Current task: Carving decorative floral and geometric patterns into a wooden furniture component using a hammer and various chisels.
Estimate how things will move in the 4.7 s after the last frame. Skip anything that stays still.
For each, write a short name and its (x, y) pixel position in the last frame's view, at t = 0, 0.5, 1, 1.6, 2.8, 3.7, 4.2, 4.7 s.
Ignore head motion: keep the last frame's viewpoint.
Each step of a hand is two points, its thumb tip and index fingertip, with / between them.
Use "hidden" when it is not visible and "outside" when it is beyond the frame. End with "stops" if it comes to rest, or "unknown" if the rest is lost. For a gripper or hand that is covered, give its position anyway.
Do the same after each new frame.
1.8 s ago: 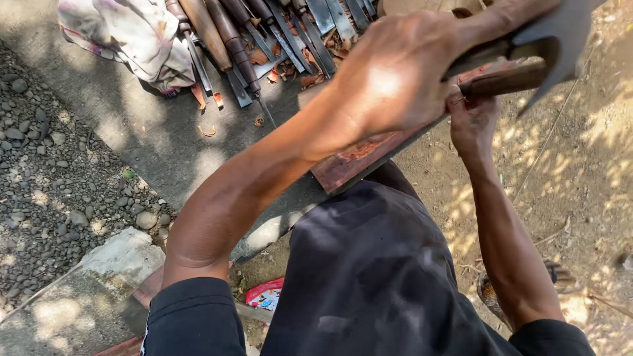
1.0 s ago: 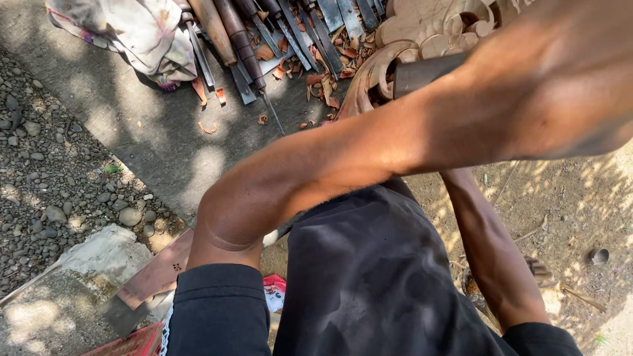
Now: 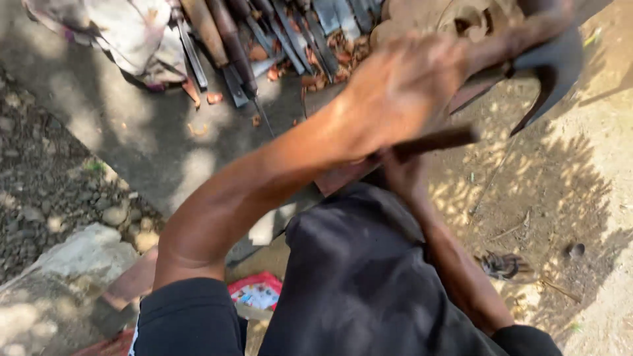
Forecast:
claw hammer: (504, 69) (513, 84) (387, 87) (502, 83) (259, 191) (277, 193) (283, 194) (289, 190)
dark-handled chisel: (420, 144) (495, 103) (494, 102) (492, 102) (452, 76) (563, 11) (558, 6) (531, 65)
left hand: (446, 62)/(521, 17) (480, 82)/(534, 47) (481, 66)/(541, 44) (453, 70)/(536, 22) (275, 197)/(238, 175) (290, 195)/(256, 184) (294, 193)/(263, 180) (300, 196)/(272, 179)
right hand: (384, 148)/(402, 130) (416, 119)/(434, 107) (408, 125)/(434, 103) (403, 128)/(427, 105) (449, 112)/(449, 96) (539, 21)/(548, 18) (538, 20)/(546, 8) (484, 88)/(501, 72)

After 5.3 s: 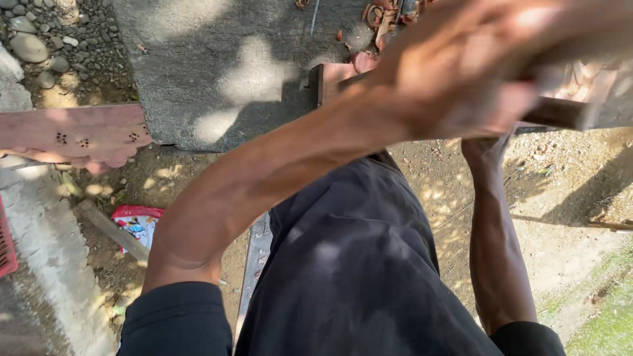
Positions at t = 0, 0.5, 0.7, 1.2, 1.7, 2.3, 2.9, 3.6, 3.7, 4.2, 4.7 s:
claw hammer: (361, 83) (538, 101) (498, 68) (199, 111) (197, 121) (200, 122) (194, 129) (185, 124) (178, 115) (192, 128) (300, 46)
dark-handled chisel: (549, 112) (516, 116) (486, 126) (411, 152) (554, 48) (545, 46) outside outside outside hidden hidden
wide chisel with light brown handle: hidden hidden hidden hidden hidden hidden outside outside outside outside (509, 99)
left hand: (497, 39)/outside (514, 97)/(519, 95) (454, 69)/(524, 27) (219, 129)/(177, 87) (214, 132)/(171, 91) (219, 133)/(171, 94) (214, 143)/(167, 101) (203, 139)/(158, 99) (199, 133)/(153, 92) (216, 147)/(158, 102) (324, 87)/(310, 72)
right hand: (468, 101)/(481, 94) (439, 98)/(446, 93) (436, 99)/(444, 96) (441, 170)/(435, 141) (519, 91)/(518, 74) (493, 81)/(496, 62) outside outside outside outside (486, 136)/(490, 94)

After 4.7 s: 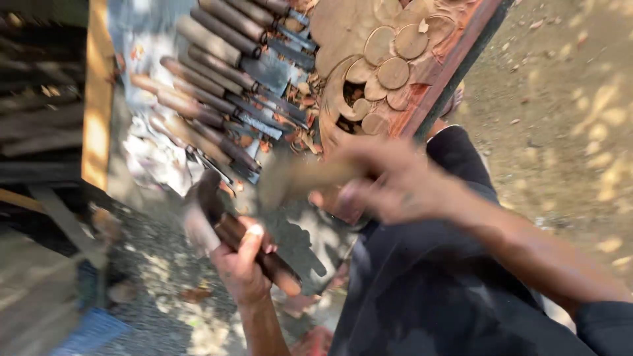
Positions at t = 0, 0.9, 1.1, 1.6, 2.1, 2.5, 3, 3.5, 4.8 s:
claw hammer: (229, 230) (287, 187) (287, 186) (292, 188) (198, 196) (243, 239) (279, 179) (296, 196) (284, 207)
wide chisel with light brown handle: (326, 176) (387, 121) (386, 120) (388, 123) (390, 121) (388, 126) (391, 137) (387, 142) (384, 137)
left hand: (255, 231)/(248, 227) (321, 190)/(291, 172) (320, 191)/(290, 172) (326, 191)/(294, 173) (251, 197)/(246, 192) (371, 168)/(342, 130) (319, 188)/(284, 177) (329, 203)/(266, 164) (324, 211)/(256, 179)
right hand: (349, 192)/(336, 158) (368, 137)/(382, 117) (369, 137)/(384, 117) (372, 138)/(379, 115) (380, 137)/(388, 120) (379, 141)/(389, 122) (382, 152)/(386, 133) (377, 160)/(392, 137) (376, 151)/(385, 134)

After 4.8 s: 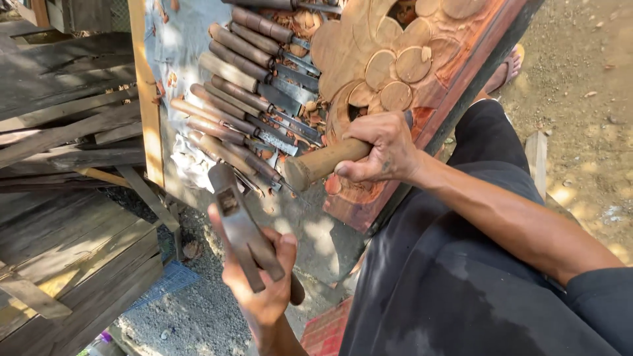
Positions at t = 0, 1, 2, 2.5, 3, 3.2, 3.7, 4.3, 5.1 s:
claw hammer: (247, 237) (189, 287) (248, 255) (233, 225) (222, 204) (269, 218) (309, 261) (476, 260) (499, 250)
wide chisel with light brown handle: (344, 153) (340, 170) (333, 180) (316, 168) (307, 185) (310, 212) (373, 230) (418, 175) (408, 156)
left hand: (287, 237)/(218, 213) (236, 287)/(205, 282) (291, 248)/(275, 246) unknown
right hand: (338, 169)/(353, 145) (336, 186)/(345, 163) (329, 194)/(340, 173) (320, 173)/(329, 162) (314, 189)/(314, 175) (318, 226)/(321, 210) (382, 254)/(376, 227) (409, 187)/(404, 166) (389, 172)/(389, 157)

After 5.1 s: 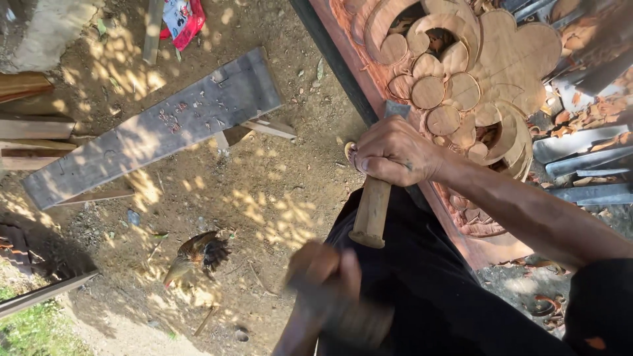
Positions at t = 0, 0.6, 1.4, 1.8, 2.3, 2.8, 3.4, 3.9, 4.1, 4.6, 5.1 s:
claw hammer: (336, 309) (356, 249) (267, 263) (317, 223) (314, 209) (264, 238) (290, 188) (240, 207) (289, 192) (268, 206) (291, 230)
wide chisel with light brown handle: (378, 188) (377, 183) (343, 166) (335, 162) (332, 154) (335, 181) (316, 143) (314, 127) (332, 157) (337, 166) (337, 150)
left hand: (345, 278)/(327, 289) (368, 243)/(350, 242) (298, 238)/(285, 245) (315, 221)/(313, 224) (324, 208)/(316, 212) (299, 217)/(290, 222) (301, 200)/(291, 201) (294, 192)/(287, 199) (297, 204)/(292, 206) (292, 216)/(290, 227) (311, 221)/(300, 219)
right hand: (367, 163)/(376, 160) (365, 159)/(381, 154) (343, 145)/(344, 144) (336, 142)/(344, 142) (333, 133)/(339, 133) (327, 149)/(339, 152) (318, 114)/(325, 122) (320, 94)/(326, 108) (339, 125)/(344, 131) (331, 144)/(345, 145) (334, 119)/(339, 132)

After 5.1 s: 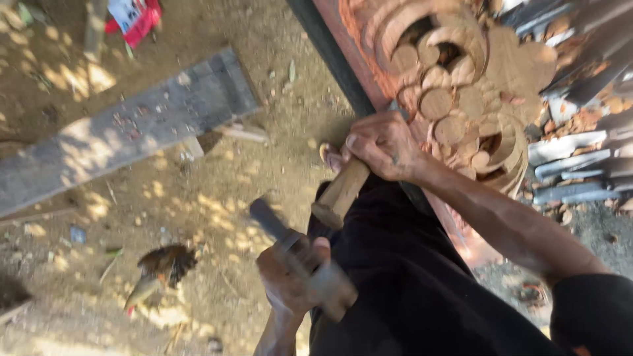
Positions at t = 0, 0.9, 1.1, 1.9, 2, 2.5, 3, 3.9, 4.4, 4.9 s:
claw hammer: (302, 257) (293, 300) (349, 259) (354, 260) (352, 287) (337, 233) (309, 206) (287, 156) (350, 166) (522, 143)
wide chisel with light brown handle: (356, 173) (365, 194) (373, 196) (375, 192) (377, 196) (399, 183) (416, 172) (551, 140) (486, 92) hidden
left hand: (323, 246)/(312, 245) (323, 266)/(312, 289) (350, 253)/(336, 255) (348, 256)/(329, 258) (357, 261)/(337, 264) (344, 243)/(328, 232) (326, 219)/(313, 226) (306, 191)/(299, 184) (342, 188)/(349, 137) (450, 154)/(531, 86)
right hand: (355, 141)/(357, 153) (357, 171)/(371, 173) (358, 168)/(378, 171) (363, 174)/(374, 173) (365, 176)/(366, 175) (427, 106)/(418, 117) (395, 184)/(428, 123) (497, 150)/(510, 138) (455, 112)/(452, 108) (444, 125)/(446, 114)

